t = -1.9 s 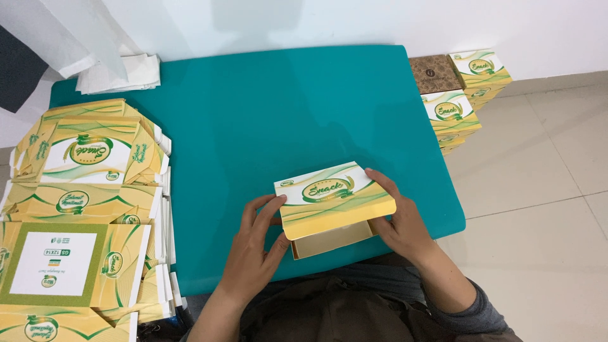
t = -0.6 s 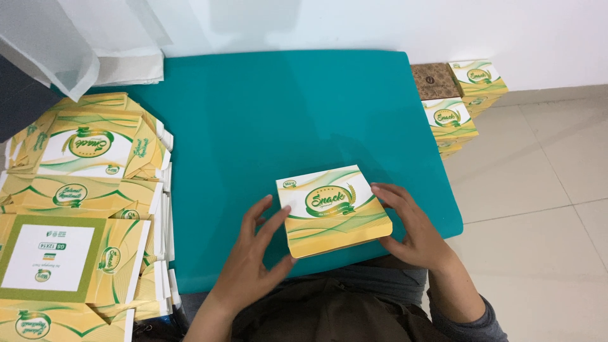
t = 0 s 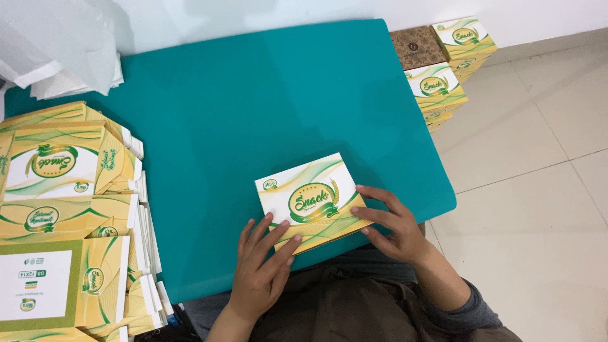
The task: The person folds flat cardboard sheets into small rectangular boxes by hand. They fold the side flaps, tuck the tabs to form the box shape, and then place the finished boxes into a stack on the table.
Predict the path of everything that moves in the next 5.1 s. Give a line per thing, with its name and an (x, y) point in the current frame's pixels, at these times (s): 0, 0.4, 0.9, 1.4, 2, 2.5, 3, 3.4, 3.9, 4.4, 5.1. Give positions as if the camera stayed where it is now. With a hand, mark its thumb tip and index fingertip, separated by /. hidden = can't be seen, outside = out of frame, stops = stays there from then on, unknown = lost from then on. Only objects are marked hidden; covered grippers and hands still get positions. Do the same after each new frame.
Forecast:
assembled yellow snack box: (310, 203) (310, 203) (309, 203) (323, 165) (333, 28) stops
flat die-cut cardboard box sheet: (36, 237) (36, 237) (36, 237) (36, 237) (36, 237) (36, 237) (36, 237) (36, 237) (16, 260) (88, 229) (254, 159)
left hand: (289, 257)/(301, 238) (298, 259)/(299, 239) (294, 255)/(299, 238) (298, 209)/(278, 173) (311, 65)/(297, 47) (311, 60)/(300, 42) (315, 151)/(297, 117) (147, 278)/(100, 262) (75, 296)/(82, 302) outside (188, 200)/(183, 182)
right hand: (366, 229)/(355, 212) (366, 231)/(354, 214) (361, 233)/(354, 214) (359, 195)/(364, 159) (357, 49)/(360, 48) (362, 42)/(366, 35) (366, 98)/(380, 66) (351, 243)/(345, 224) (340, 259)/(330, 245) (342, 250)/(338, 226) (321, 179)/(331, 131)

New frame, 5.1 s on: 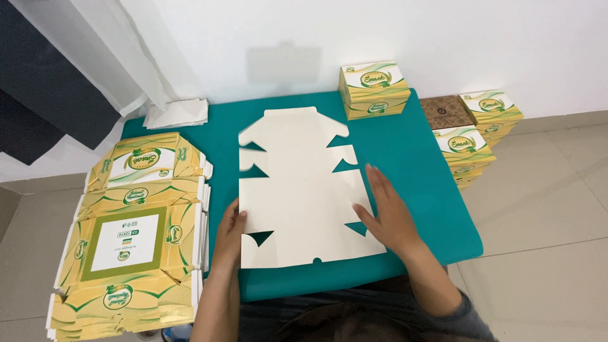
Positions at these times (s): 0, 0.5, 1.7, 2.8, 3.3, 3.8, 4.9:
flat die-cut cardboard box sheet: (300, 185) (301, 178) (296, 180) (297, 176) (295, 182) (285, 179) (285, 179)
left hand: (242, 213)/(240, 200) (325, 268)/(331, 250) (298, 264)/(290, 240) (310, 274)/(289, 232) (284, 264)/(267, 238) (336, 270)/(331, 239) (283, 246)/(262, 222)
right hand: (355, 206)/(367, 167) (365, 253)/(375, 225) (332, 272)/(340, 237) (349, 262)/(352, 232) (365, 231)/(370, 206) (330, 245)/(321, 212) (326, 255)/(323, 220)

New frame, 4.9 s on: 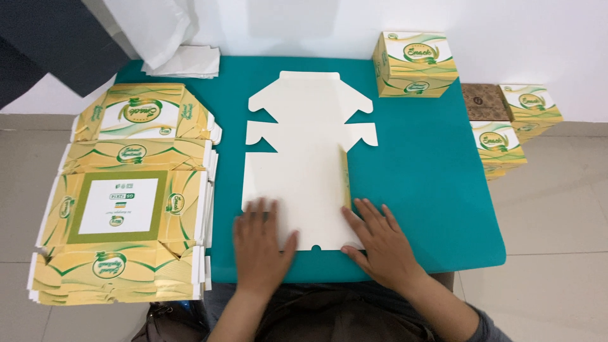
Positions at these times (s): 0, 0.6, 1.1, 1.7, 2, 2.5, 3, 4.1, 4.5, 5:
flat die-cut cardboard box sheet: (308, 160) (321, 161) (322, 159) (320, 173) (316, 171) (323, 183) (321, 185) (336, 185) (330, 170) (332, 186)
left hand: (297, 233)/(276, 204) (268, 224)/(294, 194) (307, 222)/(299, 181) (305, 188)/(293, 148) (300, 211)/(302, 199) (328, 267)/(339, 239) (328, 267)/(335, 238) (270, 236)/(272, 215) (277, 260)/(279, 246) (354, 299)/(346, 286)
right hand: (342, 248)/(344, 210) (358, 245)/(365, 211) (358, 246)/(366, 210) (373, 246)/(371, 229) (417, 189)/(412, 184) (387, 201)/(395, 166) (370, 222)/(374, 180) (440, 212)/(434, 193) (431, 141)/(418, 125) (403, 203)/(409, 177)

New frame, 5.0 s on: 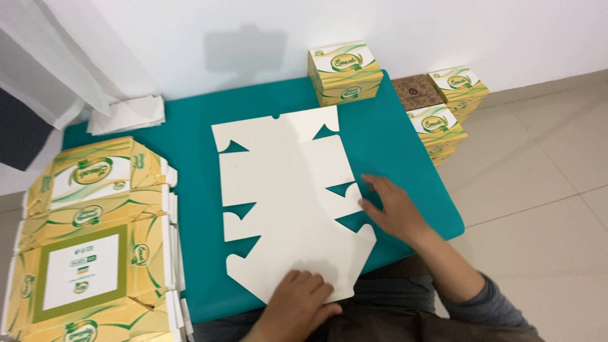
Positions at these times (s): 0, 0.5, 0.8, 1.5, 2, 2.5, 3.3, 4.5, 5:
flat die-cut cardboard box sheet: (293, 199) (288, 202) (286, 202) (291, 200) (294, 199) (294, 201) (270, 186) (264, 185) (263, 187)
left hand: (336, 302)/(326, 292) (320, 262)/(307, 224) (317, 262)/(306, 223) (266, 255)/(240, 233) (280, 259)/(273, 223) (294, 238)/(272, 204) (231, 218)/(212, 196) (302, 270)/(289, 239) (283, 266)/(285, 244)
right hand: (360, 199)/(362, 174) (327, 259)/(318, 218) (319, 243)/(316, 199) (336, 243)/(340, 206) (342, 243)/(346, 206) (342, 242)/(345, 208) (330, 198)/(323, 171) (300, 266)/(294, 217) (302, 304)/(292, 258)

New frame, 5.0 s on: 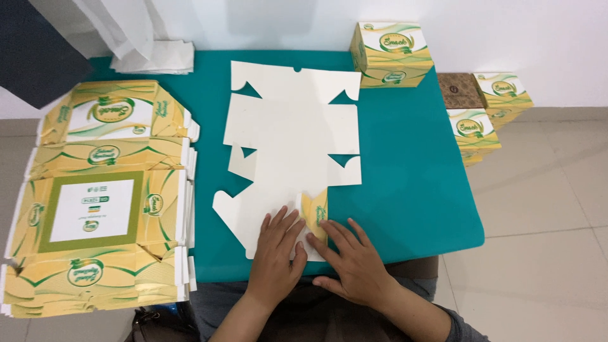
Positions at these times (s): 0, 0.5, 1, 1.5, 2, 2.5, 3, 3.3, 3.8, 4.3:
flat die-cut cardboard box sheet: (292, 159) (296, 147) (296, 145) (298, 148) (297, 145) (296, 144) (300, 155) (326, 177) (328, 171) (320, 168)
left hand: (299, 242)/(304, 221) (273, 241)/(255, 215) (310, 246)/(303, 206) (288, 213)/(276, 179) (310, 262)/(315, 230) (302, 259)/(298, 225) (317, 267)/(313, 267) (338, 255)/(340, 225) (352, 255)/(354, 231) (315, 234)/(315, 205)
right hand: (312, 283)/(308, 236) (352, 233)/(360, 199) (342, 249)/(350, 206) (349, 239)/(344, 228) (339, 234)/(335, 220) (335, 261)/(335, 222) (363, 234)/(356, 230) (440, 208)/(428, 204) (372, 185)/(372, 142) (352, 256)/(345, 207)

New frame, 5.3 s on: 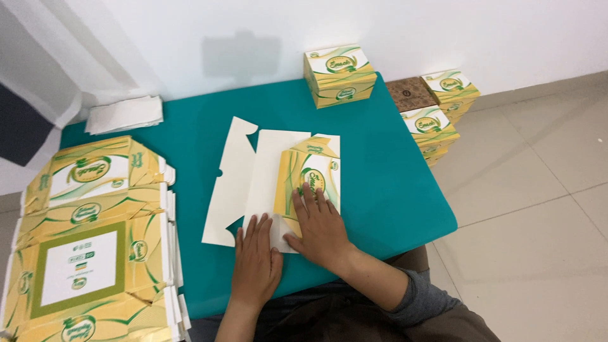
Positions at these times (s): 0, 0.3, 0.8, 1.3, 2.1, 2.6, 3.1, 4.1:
flat die-cut cardboard box sheet: (290, 190) (302, 195) (298, 197) (285, 201) (287, 201) (290, 229) (305, 202) (305, 200)
left hand: (272, 249)/(271, 219) (300, 288)/(308, 266) (286, 265)/(279, 232) (273, 260)/(269, 235) (277, 259)/(273, 238) (283, 269)/(281, 244) (248, 242)/(222, 215) (275, 280)/(256, 235)
right hand: (284, 234)/(295, 193) (372, 200)/(371, 181) (348, 204)/(346, 201) (322, 269)/(310, 224) (323, 277)/(321, 219) (348, 208)/(342, 199) (352, 165)/(363, 138) (351, 251)/(358, 206)

